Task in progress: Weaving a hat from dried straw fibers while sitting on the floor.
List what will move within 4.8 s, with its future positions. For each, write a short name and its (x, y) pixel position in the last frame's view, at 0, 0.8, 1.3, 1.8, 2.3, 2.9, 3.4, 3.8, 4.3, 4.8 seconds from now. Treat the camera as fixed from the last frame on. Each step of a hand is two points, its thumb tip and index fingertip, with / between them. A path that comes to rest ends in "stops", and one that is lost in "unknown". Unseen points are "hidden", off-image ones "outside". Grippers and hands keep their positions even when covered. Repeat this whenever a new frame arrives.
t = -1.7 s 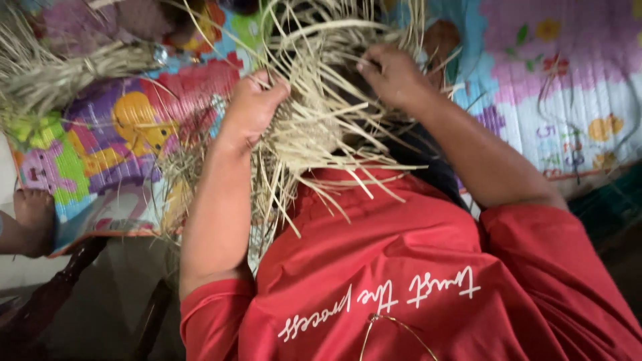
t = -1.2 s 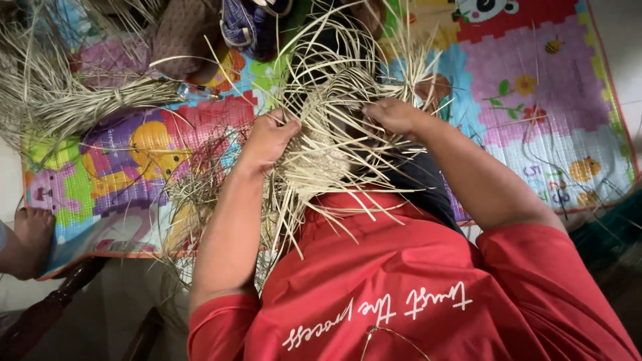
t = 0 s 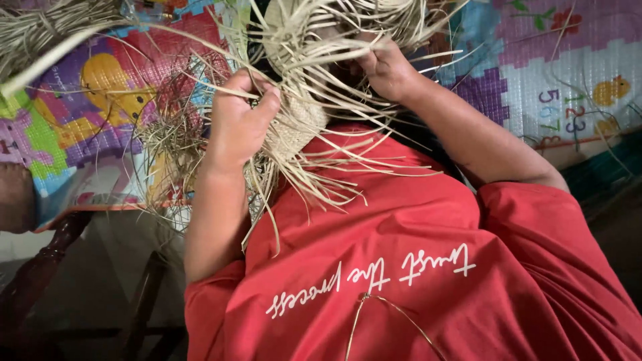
partly woven straw hat: (306, 85) (304, 83) (305, 90) (315, 84) (329, 90) (327, 84) stops
left hand: (277, 97)/(276, 91) (279, 100)/(277, 99) (281, 98)/(281, 98) (283, 93)/(284, 87) (283, 85)/(286, 83) (283, 89)/(286, 84) (288, 92)/(289, 86) (288, 86)/(287, 85) (288, 83)/(288, 83) (293, 80)/(292, 83)
right hand: (360, 53)/(352, 59) (363, 56)/(356, 57) (373, 70)/(370, 56) (338, 68)/(327, 28) (281, 34)/(286, 33) (347, 42)/(343, 36) (339, 83)/(345, 66) (346, 77)/(349, 70) (324, 80)/(334, 57) (324, 70)/(328, 50)

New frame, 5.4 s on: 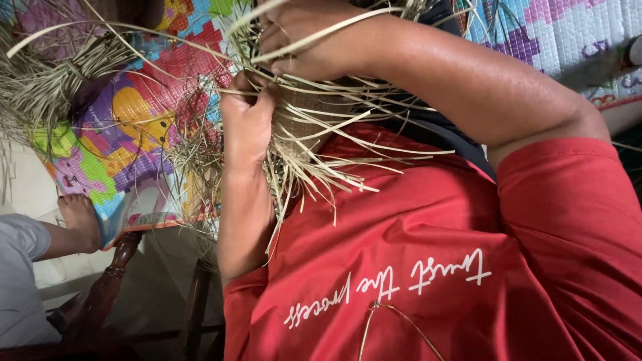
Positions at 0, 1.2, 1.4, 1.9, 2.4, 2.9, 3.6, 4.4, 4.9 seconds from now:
partly woven straw hat: (306, 92) (295, 92) (296, 91) (294, 94) (291, 92) (293, 93) (293, 86) (296, 74) (290, 70)
left hand: (273, 90)/(270, 89) (265, 88)/(265, 93) (267, 90)/(268, 94) (267, 91)/(266, 90) (262, 88)/(265, 91) (264, 88)/(264, 88) (266, 90)/(264, 89) (256, 76)/(260, 76) (249, 67)/(251, 68)
right hand: (281, 68)/(276, 60) (277, 42)/(278, 42) (288, 46)/(289, 40) (299, 64)/(303, 51) (290, 64)/(289, 35) (292, 81)/(289, 59) (307, 72)/(300, 43) (302, 64)/(298, 20) (295, 61)/(285, 9)

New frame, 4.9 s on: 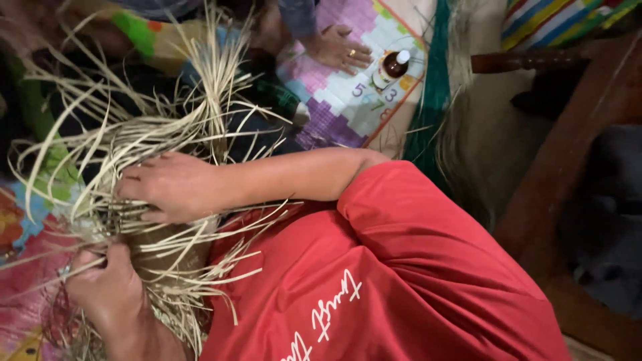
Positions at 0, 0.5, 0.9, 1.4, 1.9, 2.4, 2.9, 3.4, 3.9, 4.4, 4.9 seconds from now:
partly woven straw hat: (155, 226) (165, 214) (170, 219) (165, 233) (166, 237) (180, 242) (174, 248) (165, 238) (161, 239) (175, 231) (181, 226)
left hand: (116, 243)/(119, 243) (122, 233)/(123, 232) (121, 228)/(126, 234) (120, 235)/(126, 239) (131, 251)/(137, 253) (144, 243)/(147, 250) (142, 243)/(143, 240) (142, 245)/(145, 242) (143, 240)/(145, 238) (146, 241)/(149, 237) (148, 249)/(149, 237)
right hand: (154, 218)/(125, 189) (157, 203)/(128, 183) (141, 220)/(127, 213) (140, 231)/(122, 231) (123, 233)/(119, 237) (131, 244)/(117, 237) (128, 253)/(127, 249) (168, 235)/(156, 236) (146, 244)/(146, 247) (171, 234)/(178, 225) (171, 228)/(178, 226)

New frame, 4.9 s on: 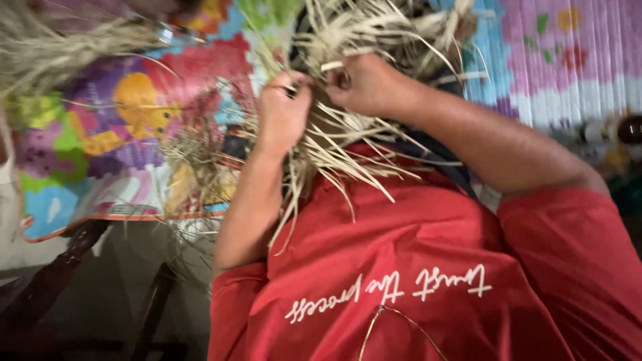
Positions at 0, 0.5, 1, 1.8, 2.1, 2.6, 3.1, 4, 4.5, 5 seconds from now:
partly woven straw hat: (341, 95) (337, 108) (333, 108) (336, 104) (343, 100) (345, 107) (348, 106) (341, 106) (338, 103) (336, 104)
left hand: (304, 92)/(312, 83) (311, 88)/(313, 89) (308, 88)/(309, 90) (308, 92)/(314, 88) (310, 87)/(316, 88) (314, 90)/(315, 85) (301, 93)/(306, 94) (301, 84)/(304, 86) stops
right hand: (334, 90)/(338, 93) (341, 97)/(341, 98) (332, 95)/(337, 100) (332, 97)/(335, 91) (321, 95)/(335, 90) (307, 80)/(302, 87) (336, 64)/(328, 62) (344, 68)/(346, 61) (347, 117)/(344, 108) (343, 94)/(345, 79)

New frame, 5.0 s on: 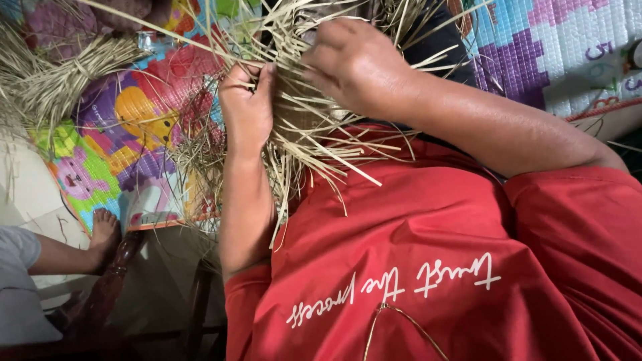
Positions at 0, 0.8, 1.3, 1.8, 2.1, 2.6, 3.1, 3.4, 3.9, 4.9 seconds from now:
left hand: (275, 70)/(274, 74) (274, 71)/(273, 76) (264, 66)/(272, 78) (274, 70)/(279, 75) (271, 68)/(272, 77) (275, 73)/(277, 81) (275, 79)/(275, 78) (280, 79)/(282, 79) (285, 80)/(281, 72) (267, 71)/(267, 66)
right hand: (311, 77)/(309, 60) (317, 61)/(313, 40) (296, 85)/(302, 69) (309, 55)/(314, 59) (280, 36)/(291, 39) (291, 25)/(298, 30) (277, 69)/(280, 68) (281, 64)/(274, 64) (261, 62)/(256, 64) (307, 89)/(308, 89)

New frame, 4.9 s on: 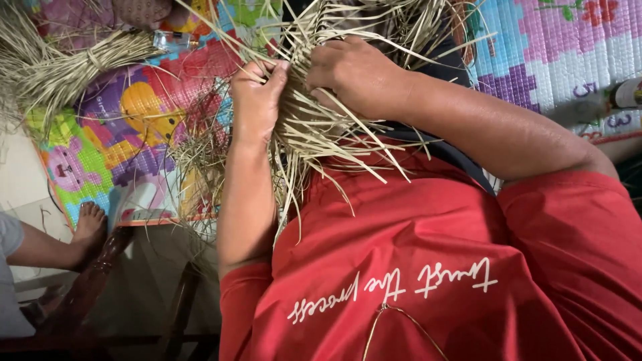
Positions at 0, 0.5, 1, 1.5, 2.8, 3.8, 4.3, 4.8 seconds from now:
left hand: (286, 71)/(287, 66) (288, 69)/(290, 71) (289, 72)/(290, 75) (291, 74)/(290, 73) (284, 64)/(290, 69) (290, 70)/(290, 72) (279, 63)/(277, 74) (280, 63)/(277, 75)
right hand: (325, 92)/(325, 92) (314, 80)/(323, 73) (325, 73)/(324, 73) (324, 83)/(328, 72) (306, 57)/(311, 51) (332, 82)/(331, 84) unknown

